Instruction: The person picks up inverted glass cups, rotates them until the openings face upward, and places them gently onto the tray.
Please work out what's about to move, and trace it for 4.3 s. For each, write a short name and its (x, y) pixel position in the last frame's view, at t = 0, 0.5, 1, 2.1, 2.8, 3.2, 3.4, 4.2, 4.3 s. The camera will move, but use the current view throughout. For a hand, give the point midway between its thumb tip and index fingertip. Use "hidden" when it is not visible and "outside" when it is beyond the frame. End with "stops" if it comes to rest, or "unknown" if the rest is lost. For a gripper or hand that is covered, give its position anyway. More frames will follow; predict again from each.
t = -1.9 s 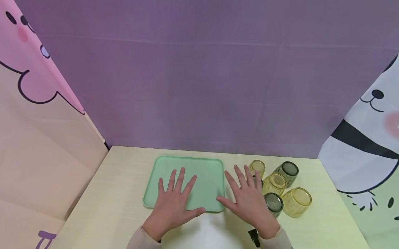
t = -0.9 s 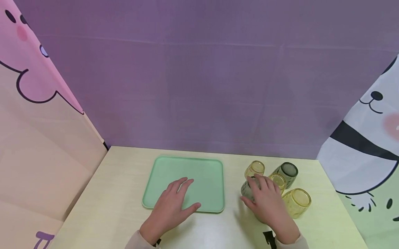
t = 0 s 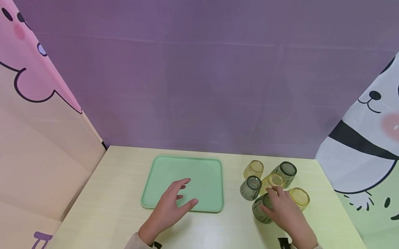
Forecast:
large smoky gray glass cup: (263, 209) (263, 208) (262, 208) (240, 190) (232, 190) (225, 189) (223, 189) (219, 190) (219, 191)
right hand: (256, 196) (257, 197) (256, 197) (244, 185) (239, 185) (233, 184) (230, 185) (225, 186) (225, 186)

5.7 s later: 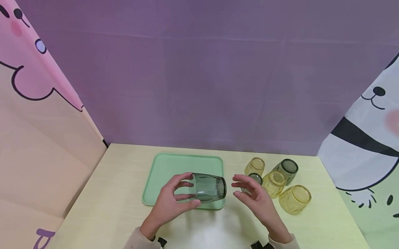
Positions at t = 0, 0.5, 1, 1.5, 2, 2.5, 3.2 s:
large smoky gray glass cup: (209, 188) (194, 180) (181, 173) (175, 170) (171, 165) (166, 158) (162, 154)
left hand: (191, 185) (181, 177) (174, 169) (169, 164) (166, 160) (162, 152) (159, 148)
right hand: (228, 184) (230, 184) (234, 184) (243, 182) (262, 181) (278, 184) (284, 188)

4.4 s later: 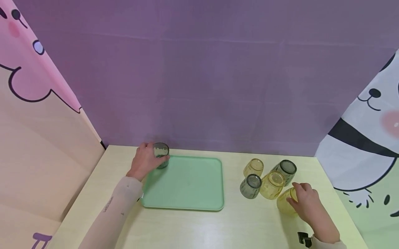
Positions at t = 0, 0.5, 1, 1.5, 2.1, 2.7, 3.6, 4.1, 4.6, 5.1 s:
large yellow glass cup: (288, 201) (283, 206) (271, 205) (262, 201) (244, 194) (231, 190) (221, 190) (220, 191) (219, 190) (217, 185)
left hand: (156, 149) (163, 152) (169, 162) (177, 173) (184, 179) (193, 184) (201, 186) (201, 186) (201, 185) (199, 181)
right hand: (282, 189) (276, 193) (265, 193) (257, 191) (245, 187) (234, 185) (225, 184) (224, 184) (223, 183) (227, 183)

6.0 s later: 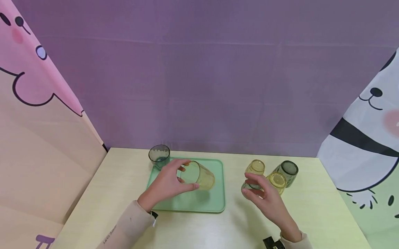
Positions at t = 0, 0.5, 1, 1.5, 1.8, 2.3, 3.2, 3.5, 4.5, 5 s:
large yellow glass cup: (199, 176) (192, 171) (188, 165) (187, 161) (186, 160) stops
large yellow glass cup: (276, 183) (276, 183) (276, 183) (269, 187) (270, 187) (270, 186) (270, 188) (273, 189) (266, 200) (258, 198)
left hand: (190, 172) (187, 166) (185, 160) (184, 157) (183, 155) (183, 156) (182, 153) (183, 157) (185, 180) (187, 181)
right hand: (237, 181) (249, 177) (257, 175) (261, 175) (263, 176) (264, 176) (264, 177) (266, 179) (261, 188) (256, 188)

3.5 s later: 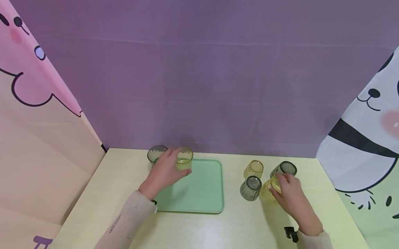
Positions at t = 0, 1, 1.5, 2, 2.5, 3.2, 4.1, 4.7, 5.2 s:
large yellow glass cup: (272, 190) (266, 201) (257, 199) (248, 191) (243, 186) (231, 187) (225, 185) stops
left hand: (182, 158) (184, 181) (186, 182) (188, 183) (187, 181) (192, 180) (204, 180) (207, 181) (207, 181)
right hand: (265, 180) (260, 189) (255, 188) (252, 183) (248, 180) (237, 181) (232, 180) stops

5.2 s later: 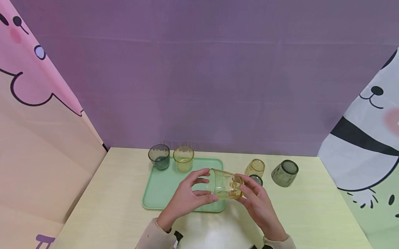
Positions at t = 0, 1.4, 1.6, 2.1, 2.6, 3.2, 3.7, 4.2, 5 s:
large yellow glass cup: (226, 184) (219, 178) (217, 176) (213, 175) (207, 171) (209, 167) (209, 165) stops
left hand: (208, 180) (204, 175) (202, 173) (201, 172) (201, 168) (203, 163) (205, 161) stops
right hand: (231, 179) (235, 177) (236, 177) (238, 177) (242, 178) (255, 175) (270, 168) (276, 164) (277, 164)

